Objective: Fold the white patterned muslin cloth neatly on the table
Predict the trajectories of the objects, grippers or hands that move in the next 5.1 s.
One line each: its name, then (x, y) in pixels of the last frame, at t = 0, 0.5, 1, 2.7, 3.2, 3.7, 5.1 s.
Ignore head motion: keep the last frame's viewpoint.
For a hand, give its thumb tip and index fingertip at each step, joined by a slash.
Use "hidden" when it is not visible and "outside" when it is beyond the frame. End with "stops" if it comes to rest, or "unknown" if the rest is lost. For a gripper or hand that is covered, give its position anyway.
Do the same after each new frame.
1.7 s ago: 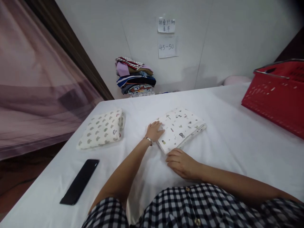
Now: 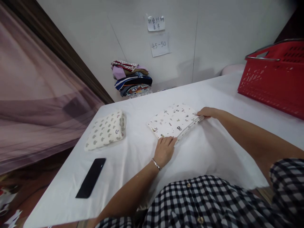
white patterned muslin cloth: (174, 121) (176, 121) (178, 121) (184, 120) (202, 110) (200, 132) (190, 134)
left hand: (172, 147)/(177, 139) (169, 147)/(177, 136) (169, 144)/(177, 134) (190, 133)/(193, 120) (178, 135)/(178, 116) (179, 138)/(169, 125) (163, 144)/(163, 145)
right hand: (196, 115)/(202, 116) (196, 110)/(198, 112) (199, 110)/(199, 107) (205, 104)/(206, 104) (218, 90)/(218, 92) (186, 87)/(193, 91) (167, 144)/(170, 148)

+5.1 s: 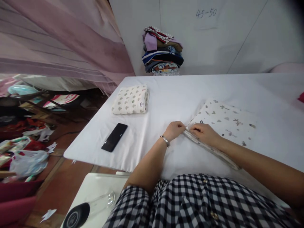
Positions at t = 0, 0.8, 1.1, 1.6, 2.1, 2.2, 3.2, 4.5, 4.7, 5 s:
white patterned muslin cloth: (223, 127) (222, 127) (222, 127) (219, 133) (218, 132) (219, 132) (226, 128) (217, 130) stops
left hand: (185, 128)/(185, 130) (186, 127)/(182, 132) (189, 126)/(183, 131) (186, 128)/(183, 130) (185, 129)/(183, 130) (185, 129)/(183, 130) (205, 126)/(205, 119) (205, 115)/(196, 112) (205, 116)/(196, 116) (206, 114)/(198, 115)
right hand: (192, 130)/(193, 135) (191, 132)/(192, 136) (189, 133)/(191, 137) (201, 120)/(196, 117) (202, 108)/(204, 102) (202, 107)/(204, 101) (198, 139)/(196, 126) (247, 112)/(253, 110) (241, 111)/(248, 106) (243, 107)/(249, 99)

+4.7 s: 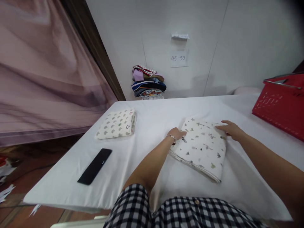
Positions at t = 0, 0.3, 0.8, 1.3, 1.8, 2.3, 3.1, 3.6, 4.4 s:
white patterned muslin cloth: (200, 147) (201, 146) (185, 125) (185, 124) (188, 123) (188, 122) (186, 120) (187, 121) (188, 124)
left hand: (186, 133)/(180, 134) (187, 132)/(181, 133) (172, 117)/(170, 121) (175, 123)/(170, 125) (177, 129)/(169, 127) (174, 125)/(174, 127) (179, 138)/(176, 138) (176, 136)/(172, 131) (176, 129)/(171, 132)
right hand: (215, 126)/(220, 121) (215, 122)/(219, 116) (193, 110)/(198, 105) (199, 131)/(205, 123) (203, 129)/(203, 122) (175, 136)/(175, 125) (183, 128)/(178, 120) (181, 133)/(174, 128) (206, 126)/(207, 124)

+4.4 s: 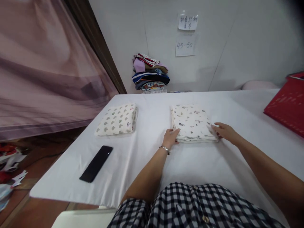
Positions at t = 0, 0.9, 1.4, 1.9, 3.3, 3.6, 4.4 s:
left hand: (179, 128)/(174, 130) (178, 127)/(179, 132) (180, 131)/(175, 132) (181, 123)/(179, 123) (183, 133)/(176, 131) (184, 135)/(176, 131) (189, 130)/(184, 123)
right hand: (212, 126)/(213, 123) (188, 140)/(186, 130) (193, 140)/(188, 130) (195, 138)/(193, 125) (213, 137)/(214, 127) (215, 139)/(213, 129) (198, 128)/(198, 121)

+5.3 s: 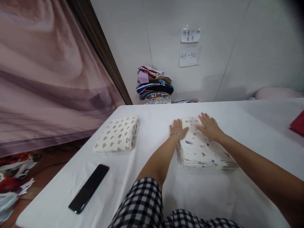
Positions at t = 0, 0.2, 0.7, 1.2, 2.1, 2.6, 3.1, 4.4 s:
white patterned muslin cloth: (203, 145) (203, 145) (203, 145) (198, 139) (199, 139) (199, 136) (200, 138) (204, 143)
left hand: (188, 127)/(182, 121) (189, 128)/(183, 121) (172, 136)/(173, 134) (179, 141)/(180, 138) (180, 139)/(180, 140) (181, 133)/(181, 134) unknown
right hand: (197, 126)/(198, 118) (195, 123)/(197, 119) (194, 127)/(192, 127) (180, 139)/(182, 138) (184, 140)/(183, 138) (184, 138)/(184, 137) (184, 140)/(184, 138) (200, 125)/(201, 121)

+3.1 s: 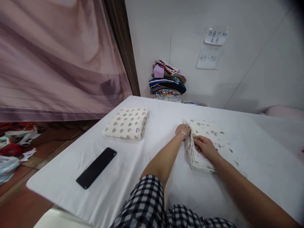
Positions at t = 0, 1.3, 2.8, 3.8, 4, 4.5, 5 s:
white patterned muslin cloth: (211, 141) (209, 148) (211, 143) (206, 142) stops
right hand: (194, 140)/(192, 139) (209, 129)/(210, 125) (187, 152)/(184, 141) (253, 181)/(249, 173) (244, 177)/(241, 167) (247, 175)/(240, 169) (250, 177)/(241, 172)

